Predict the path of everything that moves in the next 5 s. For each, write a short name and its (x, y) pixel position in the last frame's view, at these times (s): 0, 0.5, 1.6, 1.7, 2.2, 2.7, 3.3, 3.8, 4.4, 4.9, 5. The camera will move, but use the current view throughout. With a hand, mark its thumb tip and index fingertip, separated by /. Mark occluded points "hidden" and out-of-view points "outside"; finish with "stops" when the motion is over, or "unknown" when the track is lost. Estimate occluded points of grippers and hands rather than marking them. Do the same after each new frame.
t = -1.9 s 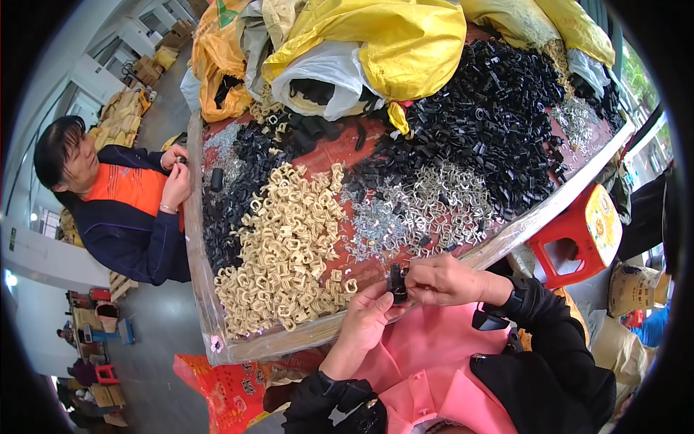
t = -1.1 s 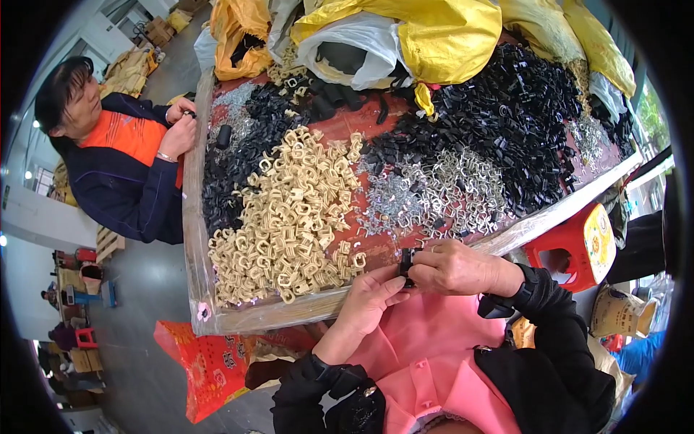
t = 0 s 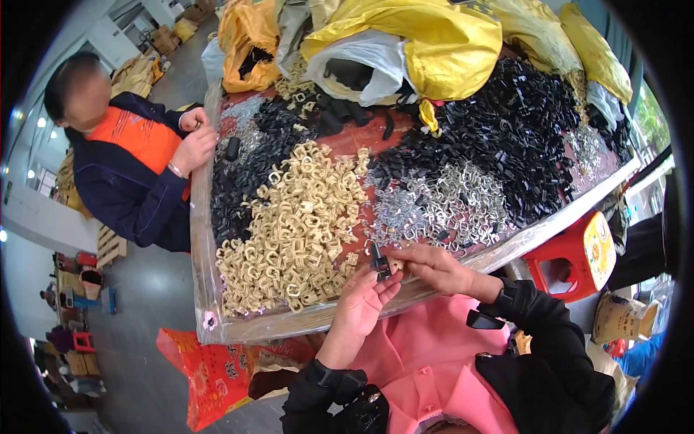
black plastic latch body: (380, 263) (406, 267) (374, 253) (381, 252) (400, 254) (412, 260) (414, 271) (371, 243) (342, 223) (363, 230) (373, 244)
beige plastic clip: (396, 264) (417, 263) (380, 264) (385, 263) (402, 265) (411, 268) (386, 260) (368, 254) (338, 234) (356, 234) (368, 245)
small black plastic cap: hidden hidden hidden (420, 254) (414, 260) (419, 263) (418, 269) hidden hidden hidden hidden
black plastic sleeve housing: hidden hidden hidden hidden hidden hidden hidden hidden (354, 112) (395, 201) (402, 222)
left hand: (373, 274)/(383, 261) (400, 278)/(405, 264) (380, 265)/(378, 252) (384, 266)/(382, 251) (403, 271)/(403, 255) (408, 273)/(413, 263) (410, 275)/(417, 267) (366, 255)/(368, 242) (337, 231)/(340, 220) (356, 237)/(358, 224) (370, 250)/(370, 236)
right hand: (405, 267)/(396, 254) (426, 257)/(418, 254) (422, 258)/(423, 253) (421, 255)/(421, 257) (424, 259)/(413, 254) (419, 273)/(421, 256) (419, 287)/(422, 262) (426, 227)/(419, 215) (358, 122)/(363, 112) (404, 210)/(385, 190) (413, 234)/(392, 215)

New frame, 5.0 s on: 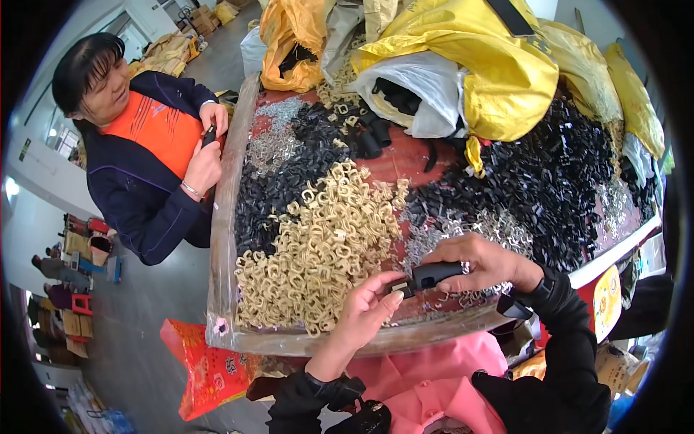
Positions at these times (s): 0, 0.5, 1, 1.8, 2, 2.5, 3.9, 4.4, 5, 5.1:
black plastic latch body: (403, 288) (428, 321) hidden hidden hidden hidden hidden hidden hidden hidden
beige plastic clip: (398, 288) (427, 320) (428, 324) hidden hidden hidden hidden hidden hidden hidden
black plastic sleeve housing: (437, 275) (463, 321) (454, 326) (462, 341) (503, 325) hidden hidden hidden hidden hidden
black plastic latch body: hidden hidden hidden hidden hidden hidden hidden (470, 206) (437, 259) (434, 269)
left hand: (399, 294)/(401, 278) (432, 327)/(434, 309) (432, 328)/(436, 313) (443, 327)/(445, 308) (428, 318)/(431, 303) (437, 304)/(439, 288) (508, 190)/(511, 178) (480, 199)/(472, 202) (438, 239)/(445, 244) (433, 255)/(438, 251)
right hand: (445, 289)/(428, 265) (462, 334)/(450, 306) (453, 338)/(445, 309) (460, 356)/(449, 323) (500, 334)/(492, 313) (537, 323)/(539, 309) (528, 294)/(528, 282) (505, 320)/(506, 311) (483, 318)/(487, 307) (486, 315)/(489, 305)

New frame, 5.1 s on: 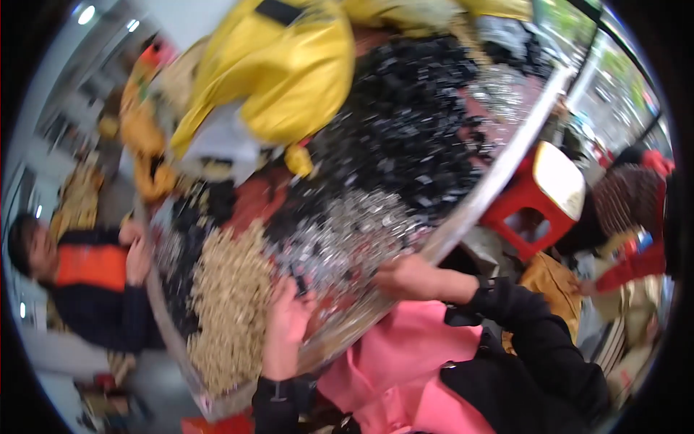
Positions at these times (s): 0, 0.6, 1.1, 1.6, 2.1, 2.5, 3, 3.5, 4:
black plastic latch body: (300, 285) (289, 331) (293, 330) (293, 325) hidden hidden hidden (344, 355) (348, 333)
left hand: (288, 276)/(297, 268) (281, 335)/(285, 323) (295, 332)/(294, 320) (310, 320)/(297, 319) (308, 308)/(301, 300) (320, 321)/(324, 313) (386, 317)/(387, 296) (335, 353)/(341, 334) (343, 340)/(353, 325)
right hand: (389, 291)/(384, 281) (341, 293)/(344, 288) (335, 297)/(333, 286) (313, 315)/(313, 310) (321, 308)/(322, 304) (342, 332)/(346, 325) (354, 349)/(357, 339) (367, 358)/(360, 354) (361, 343)/(357, 341)

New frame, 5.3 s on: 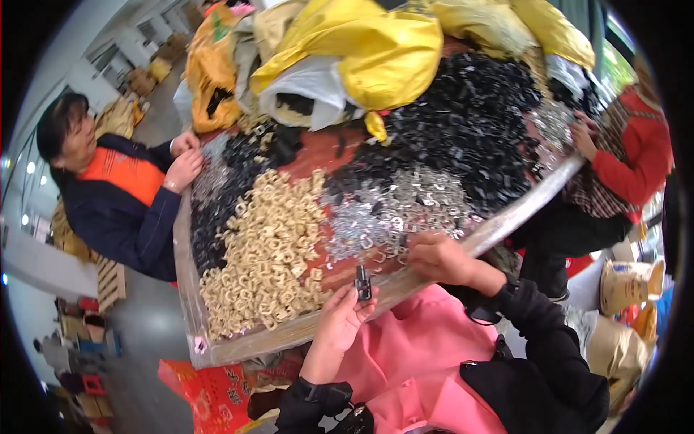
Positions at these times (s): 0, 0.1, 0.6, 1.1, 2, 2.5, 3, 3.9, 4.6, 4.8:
black plastic latch body: (362, 284) (347, 278) (345, 275) (353, 276) (364, 255) (373, 259) (367, 266) (379, 277) (375, 280) (357, 287)
small metal spring clip: hidden hidden hidden hidden (393, 226) (386, 249) (379, 260) hidden hidden hidden
left hand: (352, 291)/(361, 282) (336, 284)/(346, 276) (334, 280)/(344, 273) (342, 282)/(350, 274) (353, 261)/(361, 256) (362, 266)/(371, 254) (352, 272)/(368, 261) (369, 287)/(377, 275) (370, 293)/(378, 282) (351, 301)/(358, 289)
right hand: (419, 265)/(415, 261) (422, 252)/(418, 245) (408, 229)/(411, 224) (394, 234)/(394, 230) (398, 225)/(401, 231) (394, 243)/(391, 253) (389, 263)/(388, 260) (387, 281)/(392, 276) (387, 294)/(389, 285) (368, 296)/(369, 289)

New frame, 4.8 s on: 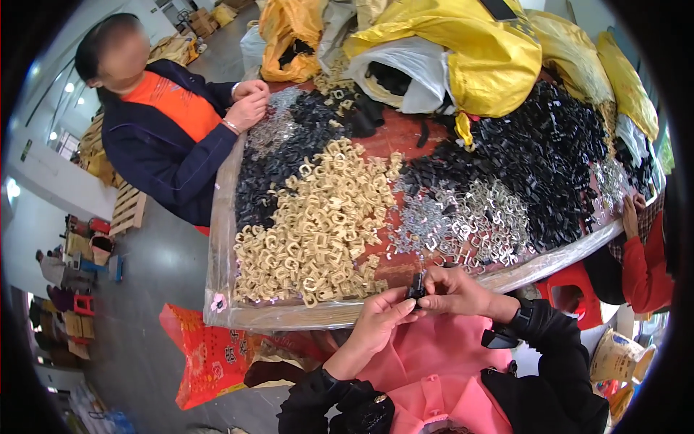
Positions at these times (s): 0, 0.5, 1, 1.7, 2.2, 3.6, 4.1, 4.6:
black plastic latch body: (416, 289) (359, 278) (395, 272) (425, 281) (440, 281) (442, 291) (434, 290) (412, 270)
beige plastic clip: hidden hidden (412, 272) (433, 280) (447, 280) (445, 281) (437, 283) (413, 277)
left hand: (407, 301)/(414, 290) (355, 292)/(361, 281) (390, 280)/(394, 269) (424, 282)/(429, 270) (433, 276)/(440, 273) (432, 283)/(443, 287) (426, 281)/(435, 286) (409, 278)/(417, 274)
right hand: (426, 301)/(428, 294) (387, 265)/(378, 258) (418, 273)/(423, 271) (439, 267)/(443, 277) (447, 271)/(452, 272) (451, 272)/(454, 276) (441, 276)/(446, 278) (451, 272)/(457, 262)

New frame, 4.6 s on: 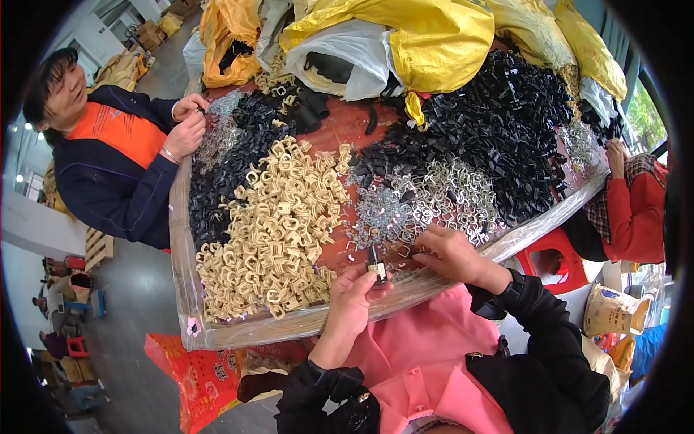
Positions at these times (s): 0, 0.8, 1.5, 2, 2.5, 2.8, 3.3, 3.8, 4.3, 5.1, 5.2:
black plastic latch body: (375, 265) (384, 261) (404, 267) (371, 252) (287, 218) (291, 220) (320, 236) (379, 264) (377, 272) hidden hidden
beige plastic clip: (377, 271) (389, 268) (378, 265) (370, 263) (285, 227) (288, 228) (317, 246) (372, 265) (373, 271) hidden hidden
small black plastic cap: (416, 251) (414, 260) (411, 269) hidden hidden hidden hidden hidden hidden hidden hidden
black plastic sleeve housing: hidden hidden hidden hidden hidden hidden (381, 157) (413, 252) (402, 267) (397, 284) (396, 282)
left hand: (373, 274)/(381, 268) (385, 272)/(387, 263) (400, 280)/(404, 268) (361, 262)/(372, 258) (276, 224)/(290, 222) (282, 226)/(291, 219) (309, 244)/(318, 232) (372, 266)/(375, 254) (376, 271)/(378, 261) (385, 278)/(383, 263) (383, 277)/(379, 259)
right hand: (418, 260)/(423, 248) (419, 254)/(412, 253) (413, 282)/(413, 263) (398, 262)/(397, 244) (331, 113)/(317, 107) (339, 121)/(333, 114) (380, 136)/(369, 149) (414, 269)/(399, 240) (409, 281)/(391, 258) (397, 299)/(387, 266) (397, 300)/(385, 263)

